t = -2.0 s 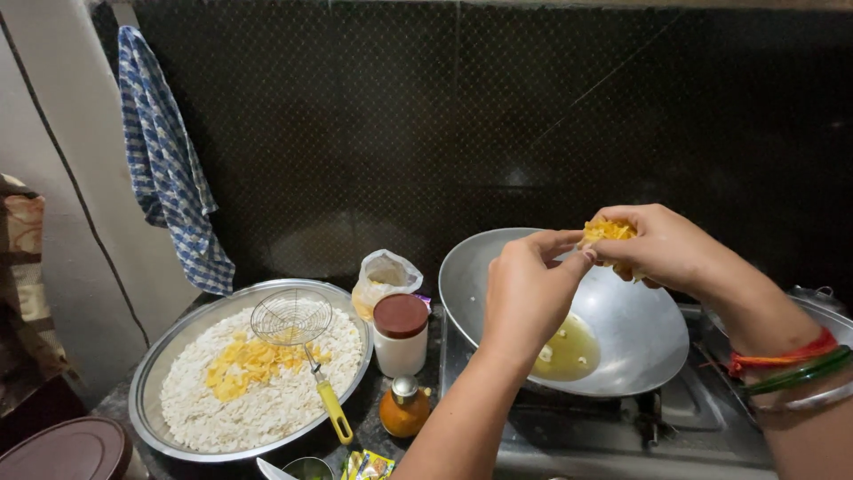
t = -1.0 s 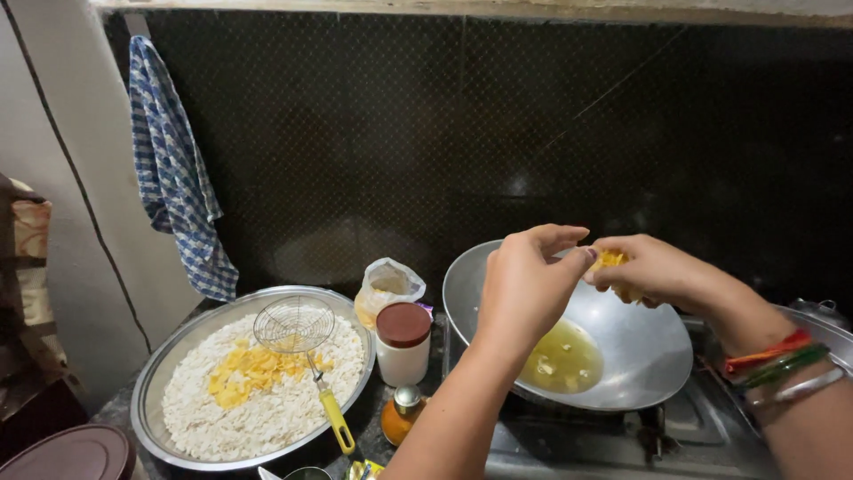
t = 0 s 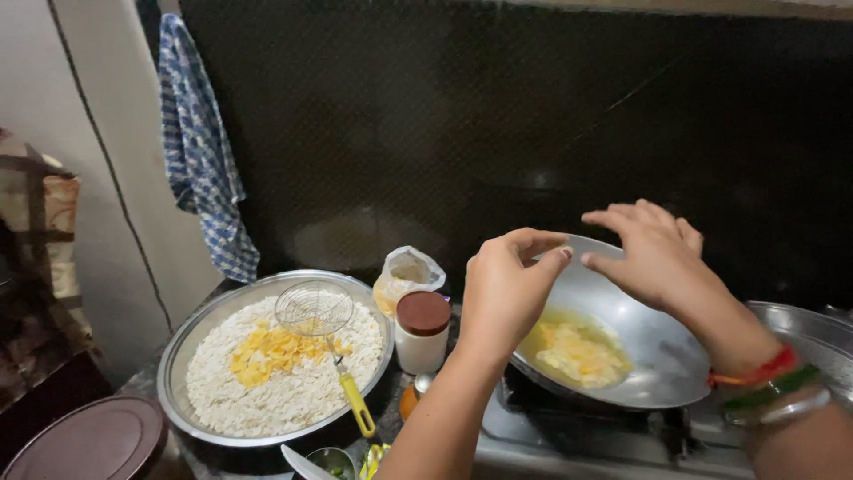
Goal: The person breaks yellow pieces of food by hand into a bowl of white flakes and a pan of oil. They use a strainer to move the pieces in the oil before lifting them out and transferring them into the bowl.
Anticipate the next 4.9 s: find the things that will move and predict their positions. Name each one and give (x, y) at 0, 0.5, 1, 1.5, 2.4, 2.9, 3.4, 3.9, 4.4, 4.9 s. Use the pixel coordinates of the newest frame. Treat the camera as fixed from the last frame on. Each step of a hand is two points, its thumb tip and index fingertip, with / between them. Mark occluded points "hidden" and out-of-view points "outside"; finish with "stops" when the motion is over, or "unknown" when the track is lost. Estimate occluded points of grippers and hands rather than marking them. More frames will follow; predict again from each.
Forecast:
wire strainer with yellow handle: (327, 332) (327, 332) (361, 307) (389, 211) (664, 316) (639, 306) (647, 318) (651, 326) (658, 324) (662, 305)
handful of yellow flakes: (578, 352) (578, 352) (578, 352) (578, 352) (578, 352) (578, 352) (601, 346) (602, 347) (603, 339) (592, 344)
left hand: (568, 252)/(560, 237) (376, 279)/(373, 269) (329, 313)/(326, 304) (351, 214)/(355, 213) (636, 217)/(629, 215) (635, 216)/(626, 214) (626, 216)/(620, 214) (623, 218)/(614, 216) (621, 219)/(612, 216) (609, 217)/(602, 215)
right hand: (586, 263)/(589, 213) (394, 284)/(399, 251) (390, 358)/(393, 345) (462, 277)/(467, 251) (747, 327)/(743, 327) (721, 322)/(723, 323) (729, 328)/(731, 331) (756, 336)/(757, 337) (760, 339)/(761, 337) (761, 330)/(763, 322)

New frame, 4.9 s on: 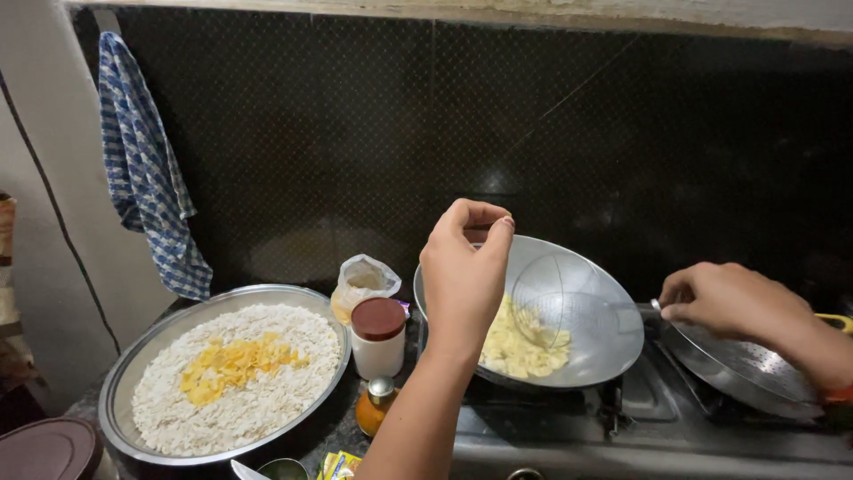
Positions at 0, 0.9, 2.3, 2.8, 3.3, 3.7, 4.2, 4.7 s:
wire strainer with yellow handle: (584, 301) (580, 283) (587, 291) (543, 326) (560, 310) (605, 279) (555, 333) (559, 309)
handful of yellow flakes: (525, 343) (531, 339) (522, 347) (513, 341) (525, 343) (519, 337) (494, 341) (491, 323)
left hand: (503, 221)/(500, 219) (495, 221)/(492, 220) (484, 224)/(484, 223) (479, 224)/(479, 223) (483, 224)/(481, 223) (483, 225)/(482, 224) (475, 225)/(473, 225) (473, 224)/(473, 225)
right hand: (669, 319)/(672, 312) (659, 313)/(663, 308) (681, 315)/(674, 305) (634, 336)/(629, 340) (651, 320)/(652, 328) (695, 302)/(689, 289) (648, 337)/(644, 341) (645, 313)/(648, 325)

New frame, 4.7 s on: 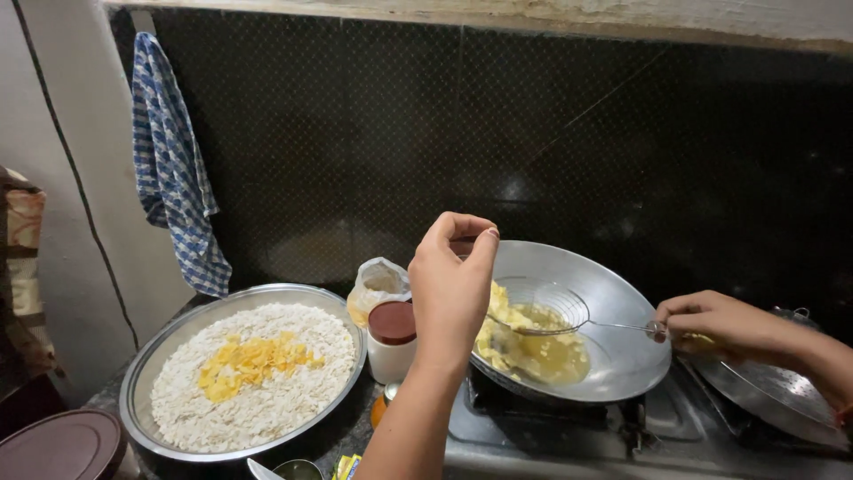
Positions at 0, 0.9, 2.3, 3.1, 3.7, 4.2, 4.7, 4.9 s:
wire strainer with yellow handle: (570, 317) (582, 312) (618, 343) (575, 331) (569, 294) (587, 287) (600, 292) (604, 271)
handful of yellow flakes: (501, 329) (520, 340) (527, 350) (510, 349) (501, 295) (516, 286) (530, 290) (530, 267)
left hand: (489, 230)/(489, 231) (486, 231)/(484, 233) (470, 235)/(467, 235) (461, 240)/(459, 238) (468, 236)/(466, 235) (479, 235)/(478, 235) (482, 237)/(480, 236) (487, 239)/(485, 237)
right hand: (659, 325)/(662, 338) (679, 330)/(675, 321) (704, 313)/(719, 330) (663, 321)/(652, 315) (662, 299)/(657, 308) (681, 285)/(677, 291) (700, 298)/(698, 302) (707, 285)/(700, 288)

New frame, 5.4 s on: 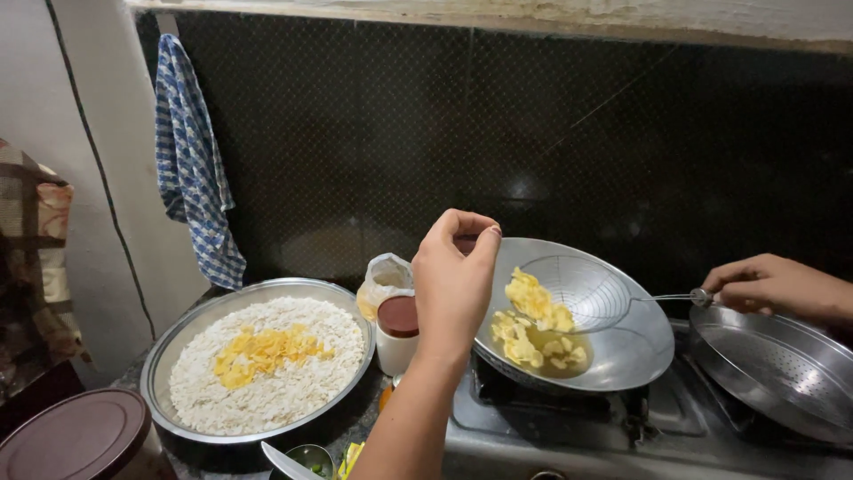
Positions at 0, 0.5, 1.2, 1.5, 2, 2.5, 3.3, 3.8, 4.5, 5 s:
wire strainer with yellow handle: (610, 296) (614, 276) (614, 294) (620, 282) (414, 238) (317, 265) (531, 223) (611, 282) (572, 336) (566, 317)
handful of yellow flakes: (537, 300) (538, 270) (547, 293) (544, 285) (356, 261) (271, 348) stops
left hand: (491, 228)/(490, 228) (491, 229)/(489, 231) (482, 232)/(481, 232) (458, 233)/(458, 231) (319, 222)/(322, 225) (243, 225)/(247, 227) (342, 216)/(346, 219) (456, 233)/(457, 232) (454, 229)/(454, 228) (452, 225)/(452, 226)
right hand: (712, 293)/(708, 299) (717, 291)/(711, 295) (728, 301)/(722, 301) (724, 285)/(719, 286) (486, 232)/(487, 228) (373, 254)/(375, 253) (617, 233)/(628, 241) (691, 298)/(694, 288) (657, 330)/(655, 337) (658, 319)/(653, 327)

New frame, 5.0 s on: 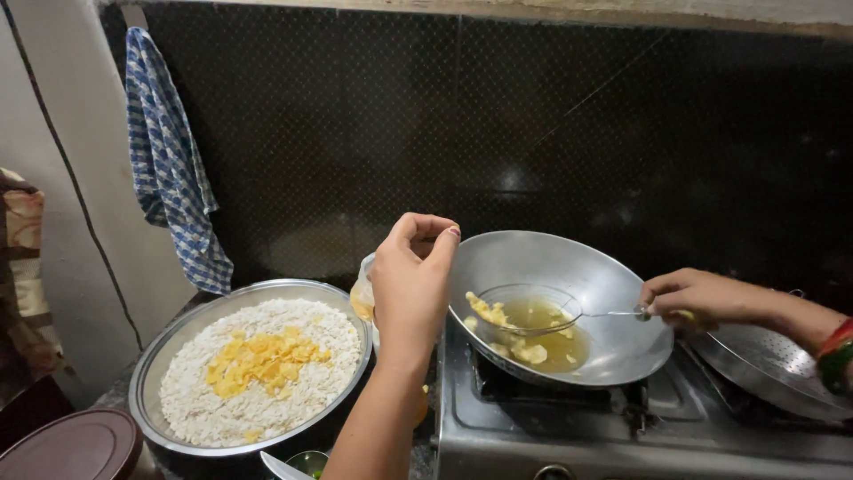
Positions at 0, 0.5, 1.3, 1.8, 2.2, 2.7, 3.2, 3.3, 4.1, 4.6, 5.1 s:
wire strainer with yellow handle: (562, 312) (608, 289) (556, 321) (552, 311) (606, 292) (556, 313) (563, 329) (563, 335) (578, 294) (591, 295) (599, 285)
right hand: (653, 310)/(649, 318) (708, 292)/(703, 285) (637, 322)/(639, 328) (637, 313)/(639, 323) (692, 295)/(694, 297) (643, 319)/(641, 317) (656, 331)/(652, 334) (655, 334)/(655, 341) (669, 300)/(669, 309) (687, 307)/(686, 313) (700, 302)/(696, 310)

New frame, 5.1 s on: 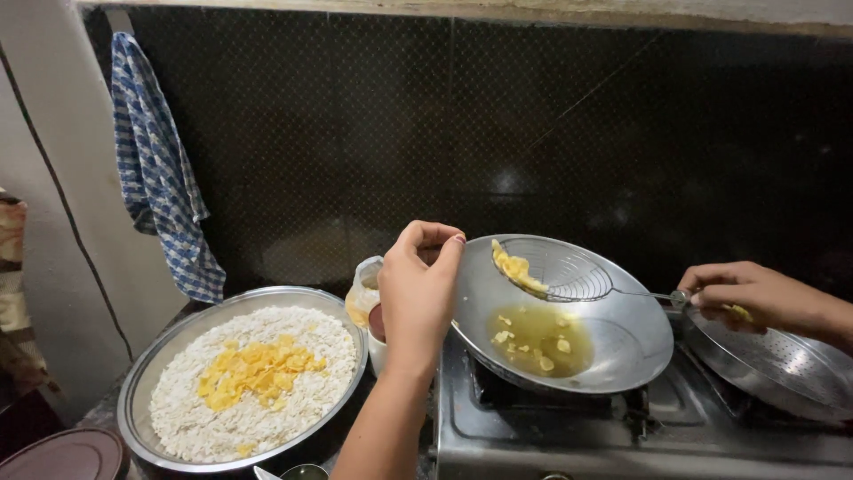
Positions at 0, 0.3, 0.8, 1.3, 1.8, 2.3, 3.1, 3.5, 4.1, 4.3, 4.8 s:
wire strainer with yellow handle: (594, 283) (594, 286) (597, 299) (585, 297) (587, 300) (597, 296) (585, 297) (593, 296) (310, 290) (286, 317) (278, 331)
left hand: (454, 238)/(454, 236) (458, 237)/(457, 236) (488, 256)/(486, 258) (505, 265)/(500, 262) (509, 263)/(503, 261) (517, 270)/(510, 268) (490, 277)/(485, 274) (424, 274)/(424, 273) (236, 273)/(243, 273) (189, 277)/(197, 279) (177, 278)/(184, 281)
right hand: (694, 298)/(690, 306) (689, 301)/(687, 309) (678, 347)/(701, 339) (660, 362)/(669, 347) (666, 363)/(667, 345) (672, 364)/(674, 347) (663, 365)/(662, 344) (668, 356)/(667, 334) (363, 325)/(370, 306) (343, 333)/(344, 317) (323, 350)/(322, 335)

